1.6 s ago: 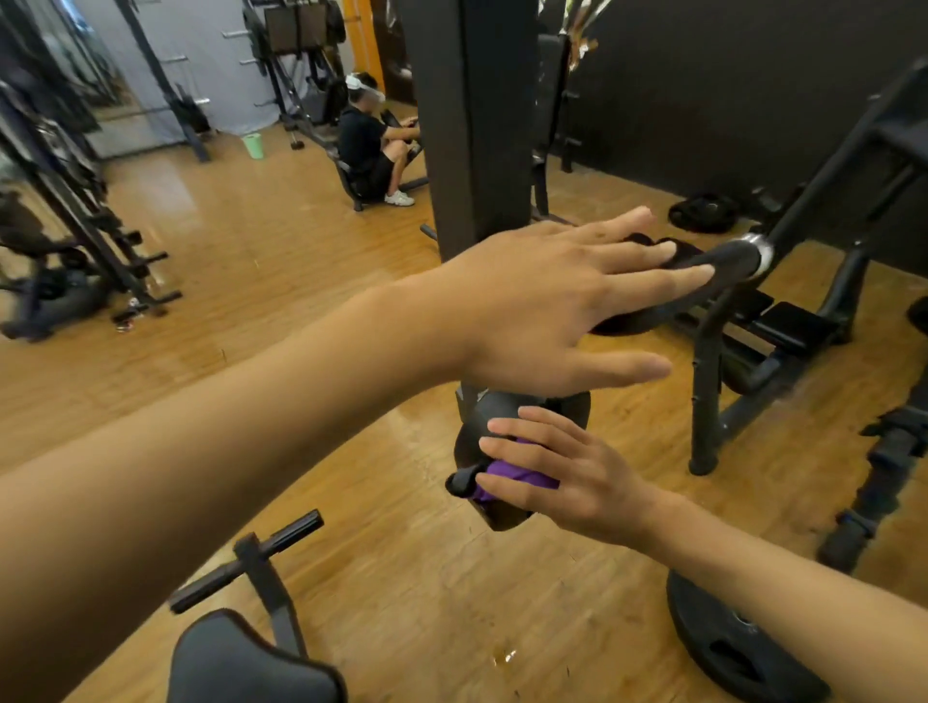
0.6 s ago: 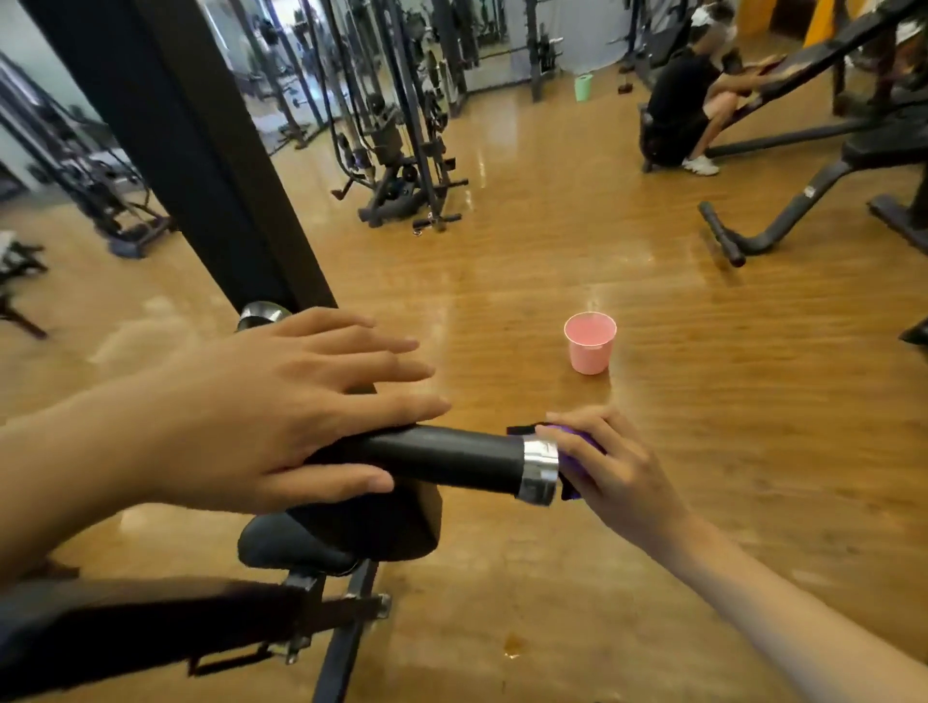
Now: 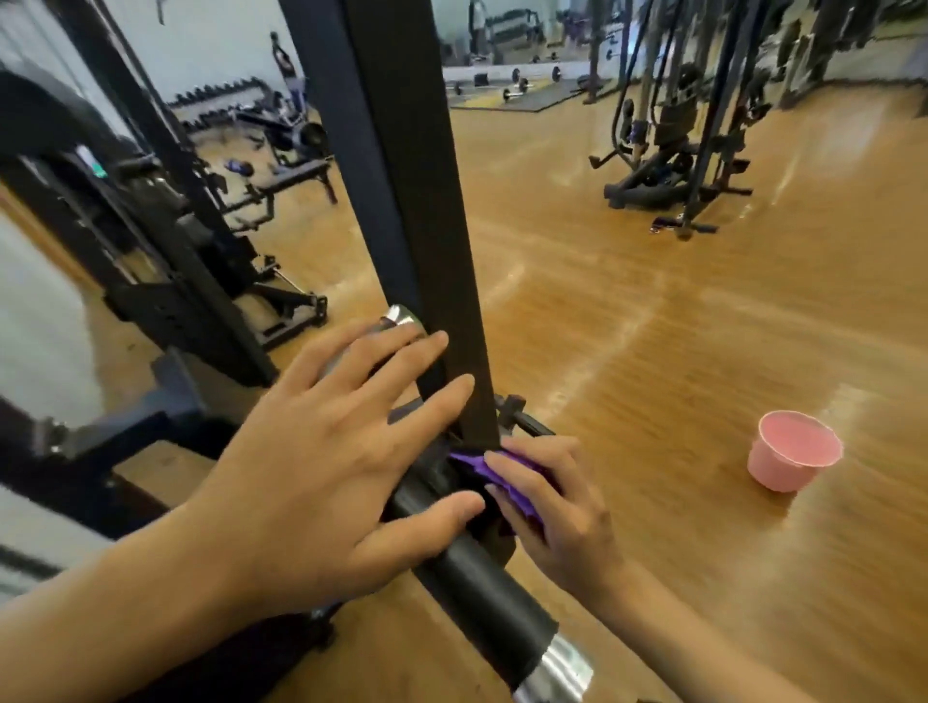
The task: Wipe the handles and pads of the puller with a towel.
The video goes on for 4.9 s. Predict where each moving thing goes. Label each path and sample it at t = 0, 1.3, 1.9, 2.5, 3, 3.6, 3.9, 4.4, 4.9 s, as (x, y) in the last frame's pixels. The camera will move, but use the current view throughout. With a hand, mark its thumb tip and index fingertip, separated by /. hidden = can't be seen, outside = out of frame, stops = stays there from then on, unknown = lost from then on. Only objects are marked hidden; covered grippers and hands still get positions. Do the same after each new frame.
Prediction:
purple and black towel: (503, 480) (400, 476) (366, 415) (418, 446) (415, 450) (429, 455) (436, 457) (428, 460) (437, 451)
left hand: (471, 467)/(452, 387) (490, 440)/(377, 335) (490, 430)/(345, 335) (559, 446)/(423, 339) (535, 450)/(411, 354) (586, 459)/(450, 358) (563, 459)/(421, 365) (583, 463)/(442, 368) (567, 456)/(438, 362)
right hand: (492, 478)/(495, 445) (430, 519)/(404, 471) (357, 458)/(337, 405) (411, 489)/(393, 447) (446, 524)/(422, 459) (444, 492)/(422, 452) (478, 535)/(445, 481) (455, 519)/(432, 458) (418, 476)/(406, 439)

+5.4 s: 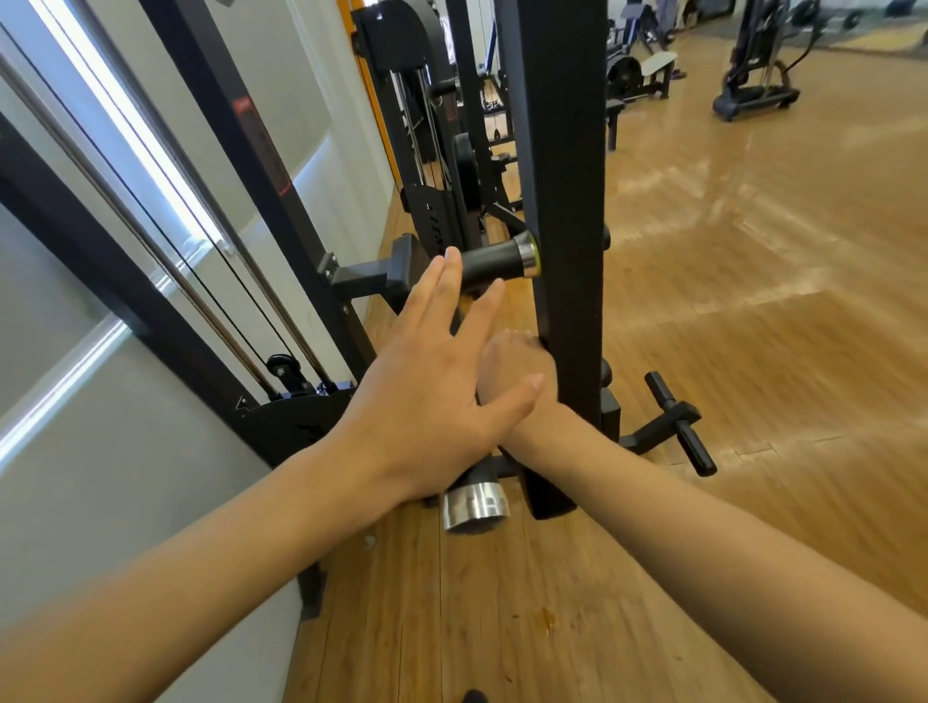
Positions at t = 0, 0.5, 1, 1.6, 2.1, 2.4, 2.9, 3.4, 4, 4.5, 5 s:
purple and black towel: (518, 360) (528, 357) (540, 389) (548, 385) (554, 381) (558, 379) (582, 448) (590, 476) (570, 509) (552, 491) (528, 442)
left hand: (543, 371)/(503, 260) (563, 377)/(520, 267) (577, 405)/(529, 284) (597, 398)/(541, 278) (578, 389)/(539, 289) (593, 400)/(559, 312) (610, 413)/(558, 285) (601, 415)/(548, 277) (553, 398)/(531, 282) unknown
right hand: (481, 361)/(490, 356) (501, 399)/(505, 372) (547, 469)/(540, 414) (487, 392)/(498, 386) (502, 402)/(504, 392) (527, 412)/(526, 376) (569, 484)/(563, 451) (571, 495)/(586, 472) (546, 503)/(553, 477) (534, 476)/(535, 458) (509, 433)/(531, 402)

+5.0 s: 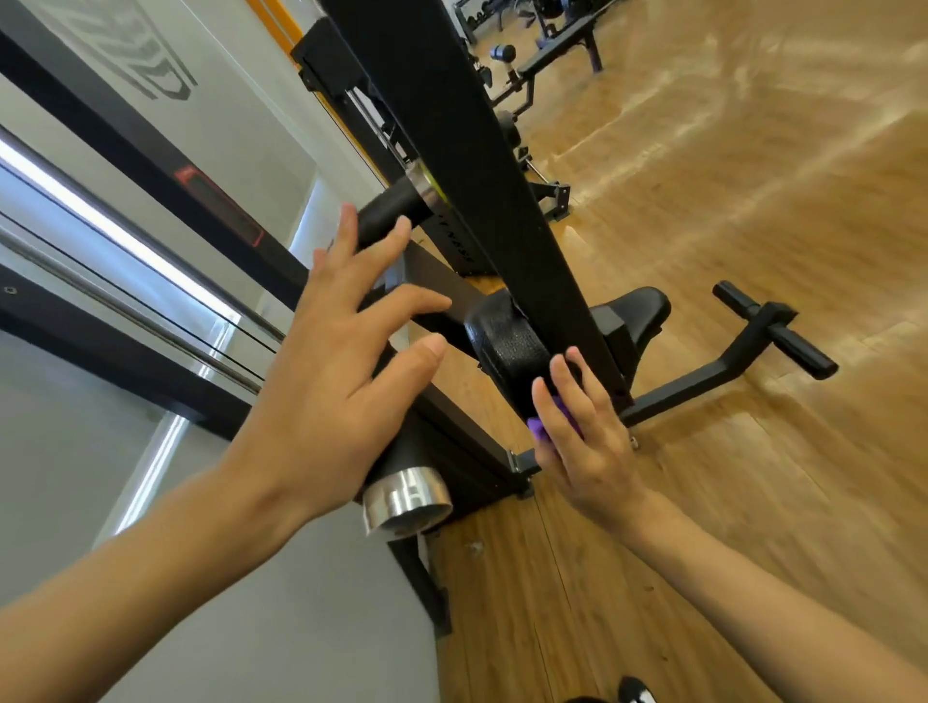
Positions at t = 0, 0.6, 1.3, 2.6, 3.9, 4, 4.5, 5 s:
purple and black towel: (554, 416) (501, 354) (518, 383) (646, 497) (474, 336) (502, 338) (849, 159) outside
left hand: (440, 332)/(473, 300) (441, 312)/(464, 289) (503, 363)/(544, 323) (519, 377)/(567, 373) (430, 316)/(430, 316) (433, 319)/(412, 315) (847, 151)/(749, 191) outside/(823, 20)
right hand: (532, 411)/(538, 367) (483, 349)/(487, 306) (533, 409)/(526, 346) (620, 509)/(605, 476) (451, 343)/(456, 317) (467, 361)/(479, 321) (820, 168)/(811, 162) outside

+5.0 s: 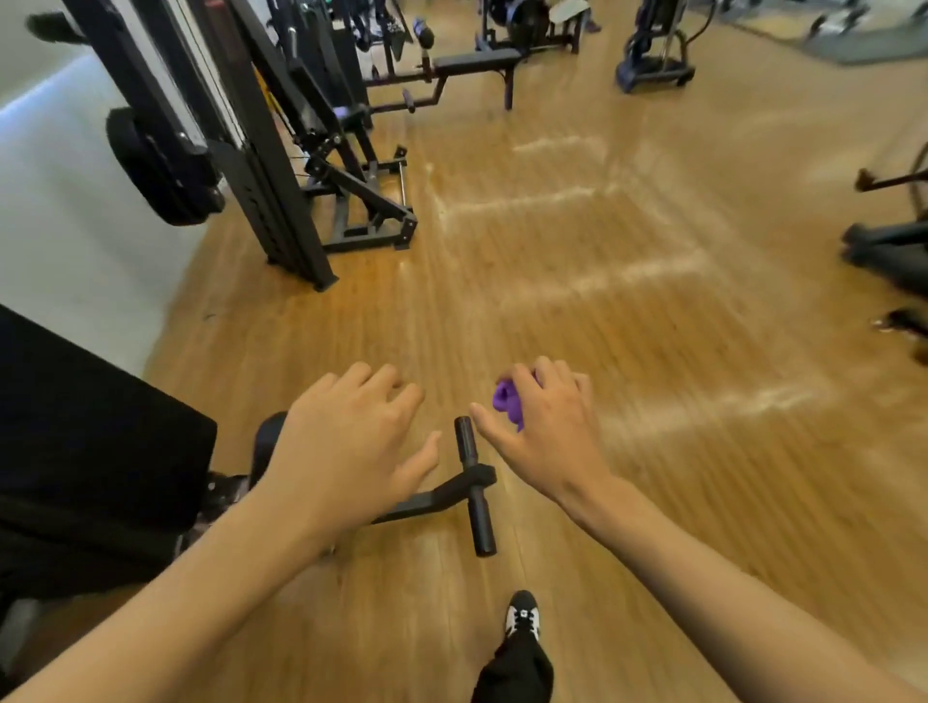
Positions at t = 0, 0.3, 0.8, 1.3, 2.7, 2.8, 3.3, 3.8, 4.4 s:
purple and black towel: (510, 400) (580, 262) (557, 107) (417, 54) (73, 109) (48, 123) outside (57, 154) (100, 121)
left hand: (436, 429)/(404, 414) (503, 256)/(475, 265) (514, 108)/(484, 125) (402, 49)/(373, 65) (87, 115)/(87, 146) (72, 130)/(77, 159) (42, 111)/(71, 144) outside/(6, 52) (17, 45)/(13, 53)
right hand: (476, 402)/(503, 401) (553, 260)/(575, 271) (540, 104)/(553, 116) (405, 51)/(412, 59) (75, 112)/(69, 114) (54, 124)/(44, 130) (20, 132)/(1, 142) (60, 149)/(44, 147) (93, 109)/(90, 119)

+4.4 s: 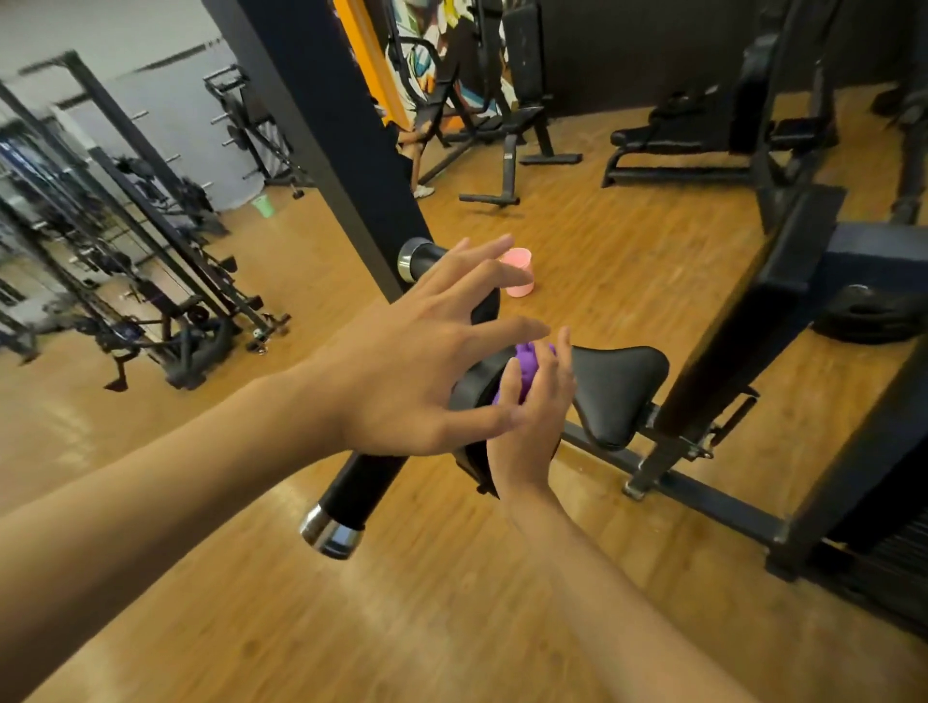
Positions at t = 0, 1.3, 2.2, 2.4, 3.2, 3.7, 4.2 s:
purple and black towel: (522, 371) (534, 361) (562, 347) (552, 373) (570, 353) (574, 321) (593, 366)
left hand: (540, 400)/(556, 325) (532, 390)/(561, 347) (577, 353)/(590, 324) (572, 357)/(589, 327) (576, 347)/(593, 314) (610, 319)/(628, 264) (582, 340)/(599, 290)
right hand: (514, 356)/(531, 331) (517, 353)/(545, 318) (549, 333)/(584, 305) (515, 381)/(548, 341) (563, 335)/(587, 308) (552, 327)/(584, 291) (598, 344)/(614, 324)

